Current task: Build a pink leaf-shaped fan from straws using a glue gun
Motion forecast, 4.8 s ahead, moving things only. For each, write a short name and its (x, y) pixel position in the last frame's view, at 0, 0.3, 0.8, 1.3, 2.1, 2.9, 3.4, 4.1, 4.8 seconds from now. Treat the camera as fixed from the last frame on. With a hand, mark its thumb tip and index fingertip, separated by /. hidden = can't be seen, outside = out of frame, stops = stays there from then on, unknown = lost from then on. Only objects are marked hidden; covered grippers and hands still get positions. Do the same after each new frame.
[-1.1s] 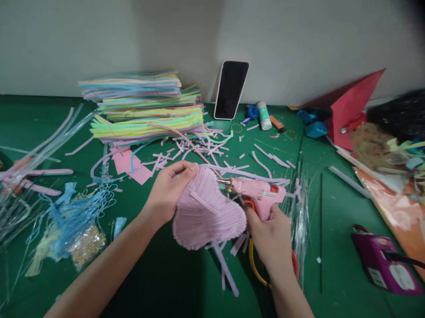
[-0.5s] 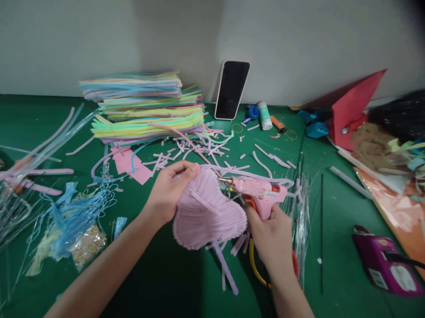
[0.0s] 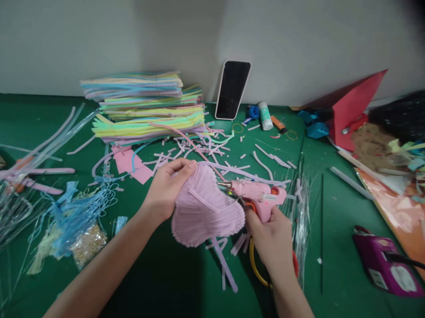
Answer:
pink leaf-shaped fan: (203, 209) (202, 208) (201, 209) (202, 211) (201, 209) (196, 206) (194, 205) (184, 204) (175, 226)
pink glue gun: (260, 194) (260, 195) (261, 195) (261, 193) (262, 198) (263, 199) (263, 201) (276, 203) hidden
left hand: (197, 163)/(195, 174) (196, 162)/(194, 173) (197, 162)/(194, 173) (198, 164)/(196, 173) (197, 162)/(193, 172) (194, 161)/(192, 170) (194, 160)/(193, 169) (184, 156)/(183, 167) (182, 170)/(183, 182)
right hand: (247, 208)/(259, 221) (248, 208)/(260, 223) (243, 204)/(260, 221) (246, 202)/(261, 220) (247, 208)/(262, 225) (249, 211)/(264, 229) (250, 213)/(263, 229) (264, 212)/(281, 227) (220, 191)/(215, 185)

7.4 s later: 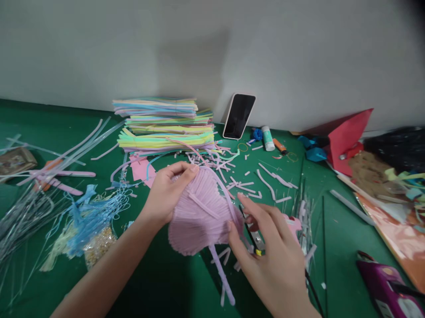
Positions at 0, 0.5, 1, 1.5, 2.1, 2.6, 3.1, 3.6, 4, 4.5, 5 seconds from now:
left hand: (200, 167)/(197, 177) (203, 169)/(200, 180) (204, 172)/(202, 182) (206, 173)/(203, 184) (206, 173)/(204, 184) (206, 173)/(203, 185) (205, 172)/(203, 183) (204, 171)/(202, 181) (208, 175)/(206, 186) stops
right hand: (237, 222)/(238, 198) (253, 225)/(234, 206) (250, 221)/(229, 202) (251, 220)/(227, 205) (250, 220)/(224, 207) (248, 220)/(223, 207) (244, 220)/(222, 205) (242, 219)/(222, 202) (272, 200)/(288, 227) (240, 214)/(231, 210) (244, 217)/(228, 210)

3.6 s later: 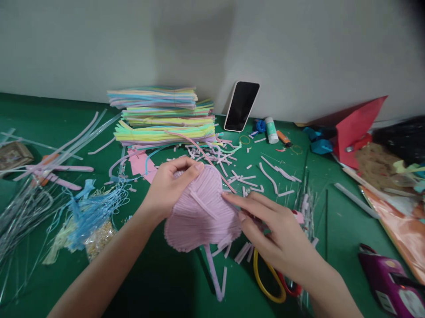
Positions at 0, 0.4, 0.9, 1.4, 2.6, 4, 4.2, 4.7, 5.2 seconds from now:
pink leaf-shaped fan: (203, 211) (203, 217) (204, 217) (204, 217) (202, 213) (189, 227) (193, 221) (238, 196) (235, 198)
left hand: (204, 164)/(202, 176) (207, 168)/(206, 180) (209, 169)/(206, 181) (208, 169)/(206, 180) (206, 166)/(203, 177) (173, 153)/(162, 176) (175, 149)/(187, 156) (209, 186)/(205, 187) (210, 196)/(202, 189)
right hand: (243, 214)/(223, 197) (275, 194)/(292, 222) (241, 209)/(232, 205) (245, 212)/(229, 205) (231, 227)/(224, 203) (198, 209)/(205, 184) (203, 211)/(206, 207) (248, 199)/(251, 194) (244, 203)/(250, 201)

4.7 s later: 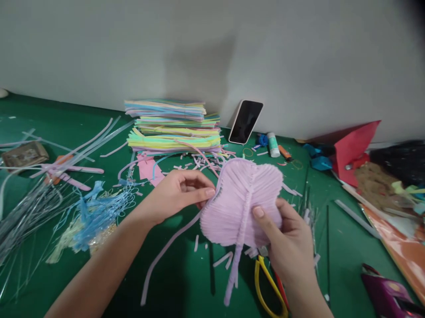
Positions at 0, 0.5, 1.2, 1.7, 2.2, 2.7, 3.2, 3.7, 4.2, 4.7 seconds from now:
pink leaf-shaped fan: (243, 205) (240, 206) (237, 214) (214, 229) (212, 233) (214, 226) (211, 233) (208, 234) (207, 233) (205, 228)
left hand: (217, 193)/(213, 195) (218, 203)/(210, 196) (219, 202)/(220, 197) (215, 210)/(240, 210) (220, 205)/(247, 227) (222, 204)/(241, 213) (225, 195)/(248, 211) (221, 196)/(248, 216) (219, 191)/(249, 211) (215, 188)/(242, 202)
right hand: (252, 208)/(255, 204) (248, 212)/(253, 211) (244, 219)/(246, 212) (224, 232)/(223, 222) (224, 235)/(222, 234) (234, 237)/(237, 232) (230, 215)/(239, 204) (235, 207)/(237, 204) (328, 209)/(314, 217) (271, 214)/(268, 214)

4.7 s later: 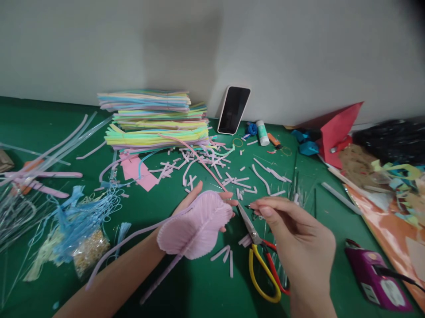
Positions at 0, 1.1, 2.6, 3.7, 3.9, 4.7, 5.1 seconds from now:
pink leaf-shaped fan: (196, 226) (189, 229) (188, 216) stops
left hand: (204, 183)/(233, 195) (206, 179)/(209, 191) (197, 171)/(191, 182) (197, 170)/(193, 181) (198, 176)/(198, 180) stops
right hand: (261, 206)/(258, 206) (250, 208)/(234, 205) (226, 218)/(211, 207) (222, 221)/(210, 206) (221, 221)/(209, 207) stops

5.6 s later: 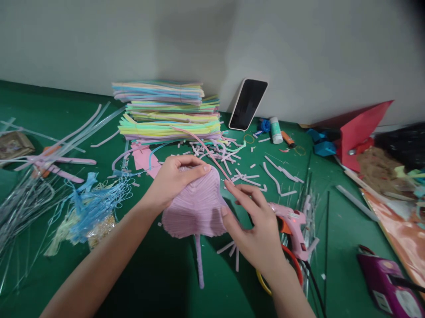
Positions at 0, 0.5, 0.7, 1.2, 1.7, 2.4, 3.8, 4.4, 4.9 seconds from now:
pink leaf-shaped fan: (197, 206) (197, 206) (198, 206) (198, 206) (196, 201) (196, 200) (199, 238) stops
left hand: (212, 168)/(209, 174) (211, 168)/(208, 174) (211, 168)/(210, 173) (213, 171)/(210, 172) (209, 168)/(204, 170) (208, 166)/(202, 169) (216, 233)/(216, 220) (215, 229)/(216, 220) (212, 227)/(215, 219)
right hand: (226, 207)/(224, 182) (218, 211)/(217, 184) (218, 205)/(220, 173) (221, 185)/(214, 168) (233, 200)/(224, 192) (225, 213)/(215, 191) (235, 230)/(225, 221) (287, 234)/(282, 230) (279, 224)/(296, 227)

